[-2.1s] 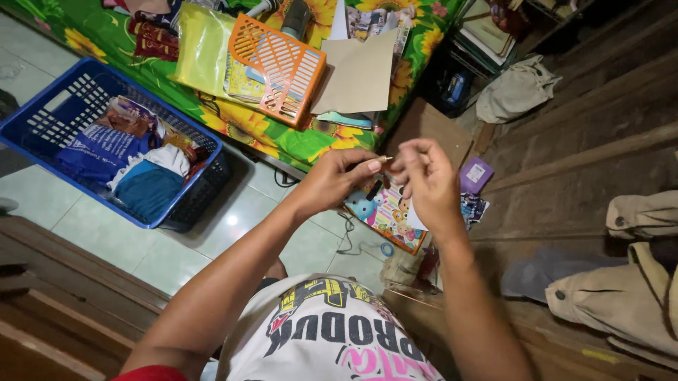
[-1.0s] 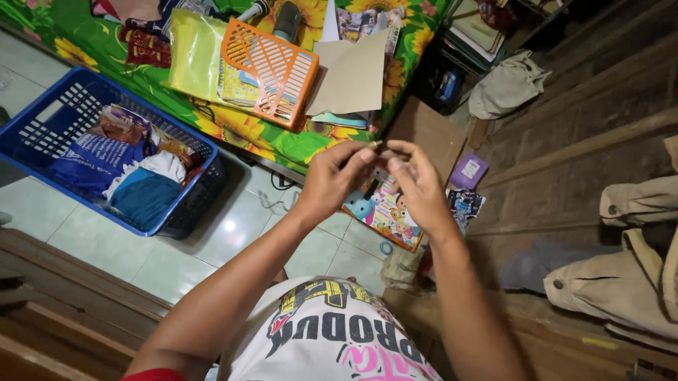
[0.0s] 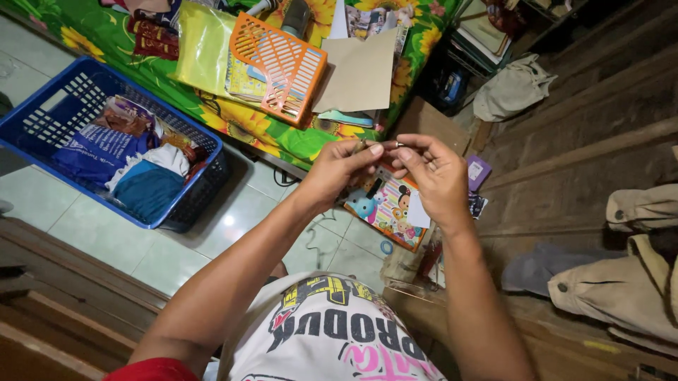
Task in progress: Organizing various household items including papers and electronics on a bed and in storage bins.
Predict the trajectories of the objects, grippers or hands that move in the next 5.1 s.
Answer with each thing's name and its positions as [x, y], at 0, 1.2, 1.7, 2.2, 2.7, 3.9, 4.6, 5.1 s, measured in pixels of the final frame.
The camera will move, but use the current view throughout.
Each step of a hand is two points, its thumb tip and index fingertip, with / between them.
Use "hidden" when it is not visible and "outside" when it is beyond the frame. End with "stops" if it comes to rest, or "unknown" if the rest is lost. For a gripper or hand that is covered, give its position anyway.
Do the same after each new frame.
thin black cable with gold plug: [388, 145] [396, 164] [388, 167] [377, 158] [368, 163] [283, 118] [275, 124] [227, 107]
left hand: [378, 148]/[385, 155] [376, 179]/[392, 157] [372, 173]/[380, 158] [368, 159]/[373, 160] [373, 165]/[370, 179] [224, 46]/[245, 56] [254, 97]/[281, 99] [183, 80]/[207, 71]
right hand: [403, 151]/[400, 139] [408, 164]/[400, 165] [405, 155]/[400, 163] [390, 155]/[387, 157] [362, 159]/[365, 150] [317, 141]/[313, 156] [286, 140]/[283, 154] [265, 141]/[258, 128]

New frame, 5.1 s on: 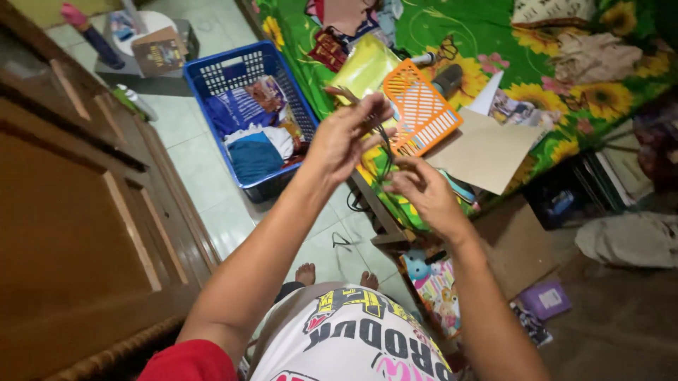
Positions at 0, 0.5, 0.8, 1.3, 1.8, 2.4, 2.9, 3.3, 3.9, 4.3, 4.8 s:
thin black cable with gold plug: [381, 135] [397, 156] [358, 167] [350, 197] [344, 202] [313, 223] [337, 197] [339, 197] [334, 189] [317, 202] [305, 201]
left hand: [363, 101]/[381, 101] [378, 121]/[391, 111] [289, 110]/[304, 114] [321, 184]/[334, 190] [316, 185]/[335, 171] [231, 177]/[260, 185] [338, 205]/[353, 213] [334, 203]/[347, 209] [325, 186]/[340, 188] [273, 171]/[301, 168] [266, 183]/[284, 177]
right hand: [397, 176]/[393, 162] [413, 172]/[402, 183] [413, 193]/[417, 209] [399, 163]/[395, 177] [362, 208]/[364, 220] [359, 229]/[367, 245] [345, 177]/[341, 194] [350, 189]/[334, 188] [355, 191]/[344, 187] [348, 222]/[350, 243] [358, 224]/[362, 240]

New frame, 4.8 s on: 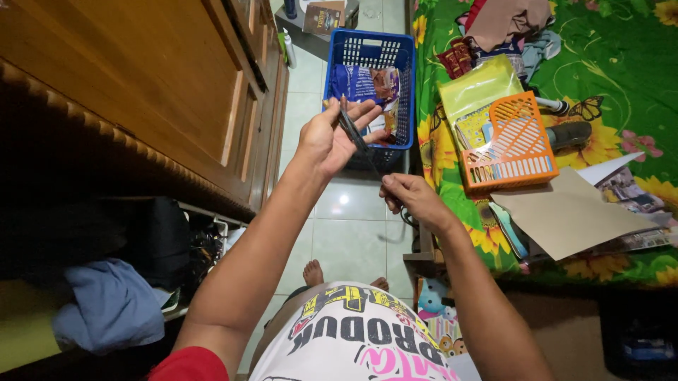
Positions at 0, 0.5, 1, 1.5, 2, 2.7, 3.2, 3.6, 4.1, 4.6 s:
thin black cable with gold plug: [354, 132] [375, 187] [364, 158] [379, 169] [376, 154] [381, 165] [374, 162] [367, 163] [368, 187] [324, 165]
left hand: [333, 100]/[348, 101] [378, 168]/[382, 187] [355, 122]/[373, 125] [361, 129]/[380, 149] [368, 143]/[385, 156] [360, 136]/[377, 146] [358, 138]/[378, 144] [376, 149]/[385, 161] [339, 155]/[357, 163] [290, 145]/[304, 161]
right hand: [386, 179]/[384, 198] [402, 173]/[418, 191] [377, 165]/[375, 168] [398, 187]/[408, 201] [385, 158]/[383, 162] [403, 157]/[404, 152] [380, 176]/[379, 163] [380, 191]/[376, 181] [370, 192]/[371, 185] [348, 192]/[350, 183]

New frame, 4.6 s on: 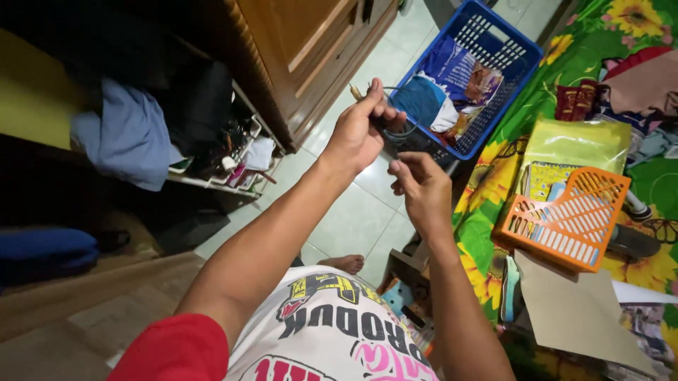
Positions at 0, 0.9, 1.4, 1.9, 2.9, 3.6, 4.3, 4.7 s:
thin black cable with gold plug: [392, 122] [410, 142] [414, 138] [422, 141] [410, 145] [406, 143] [393, 134] [367, 144]
left hand: [372, 81]/[375, 107] [405, 120]/[413, 132] [412, 133]/[425, 133] [421, 143]/[426, 124] [410, 143]/[412, 141] [412, 143]/[410, 141] [406, 148]/[397, 123] [376, 140]/[376, 134]
right hand: [398, 162]/[404, 155] [414, 163]/[424, 148] [422, 165]/[429, 159] [446, 158]/[446, 154] [442, 164]/[437, 151] [444, 172]/[435, 156] [411, 164]/[414, 155] [385, 171]/[387, 163]

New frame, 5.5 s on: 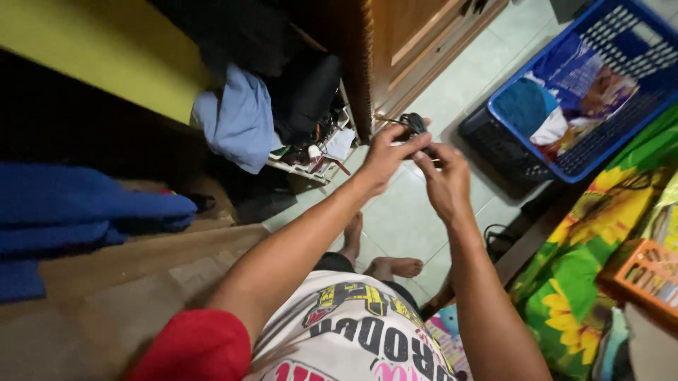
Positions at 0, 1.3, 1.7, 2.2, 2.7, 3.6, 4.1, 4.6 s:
thin black cable with gold plug: [414, 129] [338, 116] hidden hidden hidden hidden hidden hidden
stack of papers with tan cover: outside outside outside outside outside [661, 372] outside outside
left hand: [424, 140]/[429, 128] [349, 165]/[348, 151] [398, 174]/[397, 172] [576, 247]/[554, 250] [674, 364]/[671, 342] outside outside outside/[655, 378]
right hand: [416, 157]/[419, 148] [342, 110]/[341, 118] [498, 187]/[472, 183] outside outside outside outside outside

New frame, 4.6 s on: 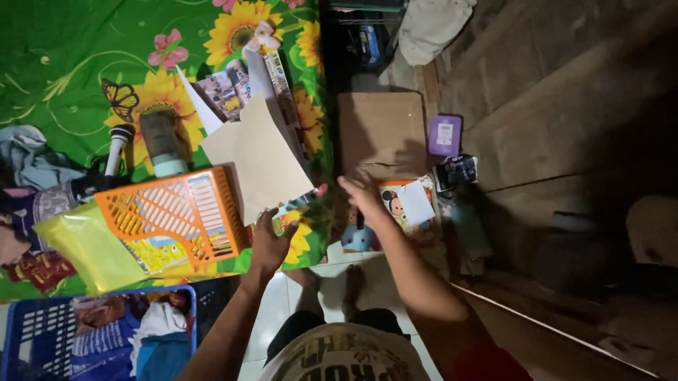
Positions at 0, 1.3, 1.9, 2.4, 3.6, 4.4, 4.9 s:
left hand: [296, 223]/[275, 210] [308, 231]/[283, 221] [286, 265]/[259, 258] [320, 246]/[296, 234] [336, 246]/[312, 231] [347, 242]/[323, 227] [347, 240]/[325, 224]
right hand: [341, 179]/[354, 166] [414, 152]/[404, 152] [390, 162]/[380, 159] [439, 160]/[431, 154] [445, 170]/[436, 165] [443, 171]/[435, 165] [440, 169]/[429, 167]

